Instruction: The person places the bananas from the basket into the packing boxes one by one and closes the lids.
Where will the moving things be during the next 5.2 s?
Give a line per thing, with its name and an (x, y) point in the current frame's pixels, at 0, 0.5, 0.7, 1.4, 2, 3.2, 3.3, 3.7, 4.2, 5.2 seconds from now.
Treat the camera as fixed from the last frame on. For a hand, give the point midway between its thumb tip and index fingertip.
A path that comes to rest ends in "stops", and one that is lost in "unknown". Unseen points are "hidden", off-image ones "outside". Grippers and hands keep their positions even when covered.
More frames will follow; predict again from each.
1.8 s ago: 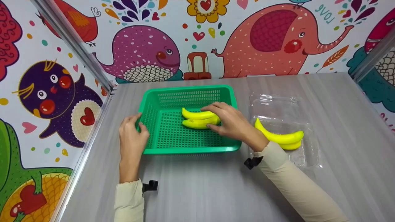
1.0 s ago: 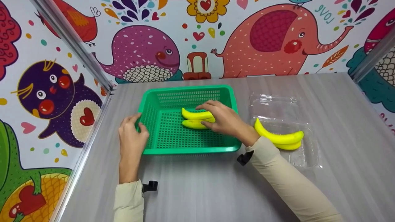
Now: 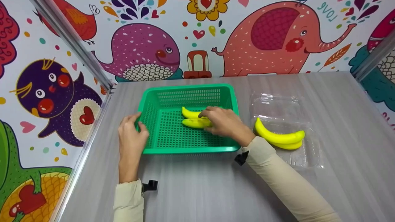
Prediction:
yellow banana with green tip: (199, 123) (200, 124) (201, 124) (202, 126) (201, 124) (196, 115) (196, 115) (198, 112) (206, 115) (219, 120)
right hand: (201, 126) (204, 127) (206, 127) (207, 126) (204, 126) (200, 120) (200, 120) (203, 117) (211, 121) (225, 127)

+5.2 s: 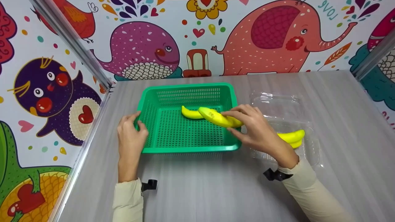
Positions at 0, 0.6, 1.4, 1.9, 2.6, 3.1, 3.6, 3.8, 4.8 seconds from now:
yellow banana with green tip: (219, 119) (230, 122) (244, 125) (257, 126) (267, 135) (270, 138) (271, 141) (270, 144) (273, 146)
right hand: (225, 126) (234, 129) (250, 131) (262, 132) (271, 140) (273, 145) (275, 150) (275, 152) (277, 156)

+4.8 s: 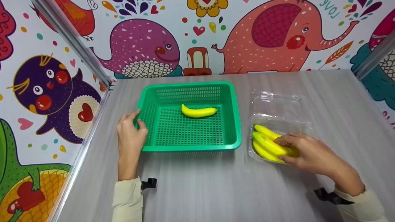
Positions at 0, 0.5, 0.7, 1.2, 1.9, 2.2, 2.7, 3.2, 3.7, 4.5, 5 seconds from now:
right hand: (277, 155) (277, 148) (277, 146) (272, 140) (258, 130) (250, 127) (238, 125) (229, 119) (221, 116) (211, 114) (207, 114)

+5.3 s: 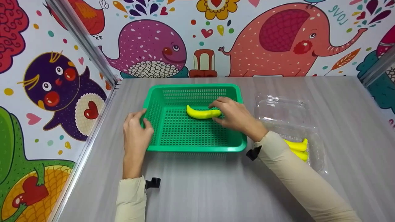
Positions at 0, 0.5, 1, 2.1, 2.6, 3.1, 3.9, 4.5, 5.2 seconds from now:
yellow banana: (204, 114) (204, 114) (203, 114) (206, 119) (203, 117) (203, 113) (212, 109) (225, 112) (253, 119)
right hand: (211, 117) (208, 116) (207, 120) (212, 122) (209, 120) (211, 118) (220, 116) (235, 119) (262, 127)

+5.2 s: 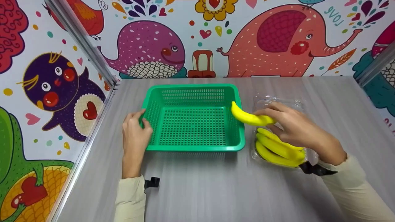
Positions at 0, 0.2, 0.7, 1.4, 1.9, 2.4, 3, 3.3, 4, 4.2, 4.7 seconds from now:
yellow banana: (251, 118) (257, 121) (270, 127) (280, 136) stops
left hand: (144, 116) (144, 116) (144, 116) (144, 116) (144, 116) (144, 117) (144, 116) (145, 117) (197, 112) (214, 110) (242, 110)
right hand: (260, 126) (267, 129) (279, 135) (290, 143) (291, 143) (292, 145) (295, 142) (299, 138) (311, 125) (314, 123) (315, 120)

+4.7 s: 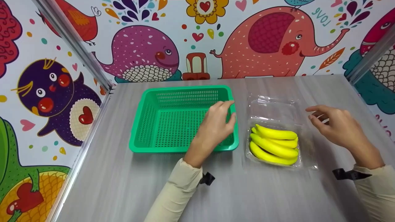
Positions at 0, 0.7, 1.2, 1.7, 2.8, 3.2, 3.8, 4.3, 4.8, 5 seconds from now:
left hand: (235, 110) (250, 108) (253, 111) (252, 115) (253, 112) (252, 112) (252, 103) (253, 102) (253, 106) (253, 111)
right hand: (307, 118) (310, 119) (307, 123) (304, 126) (308, 123) (312, 121) (318, 119) (322, 118) (322, 123) (322, 126)

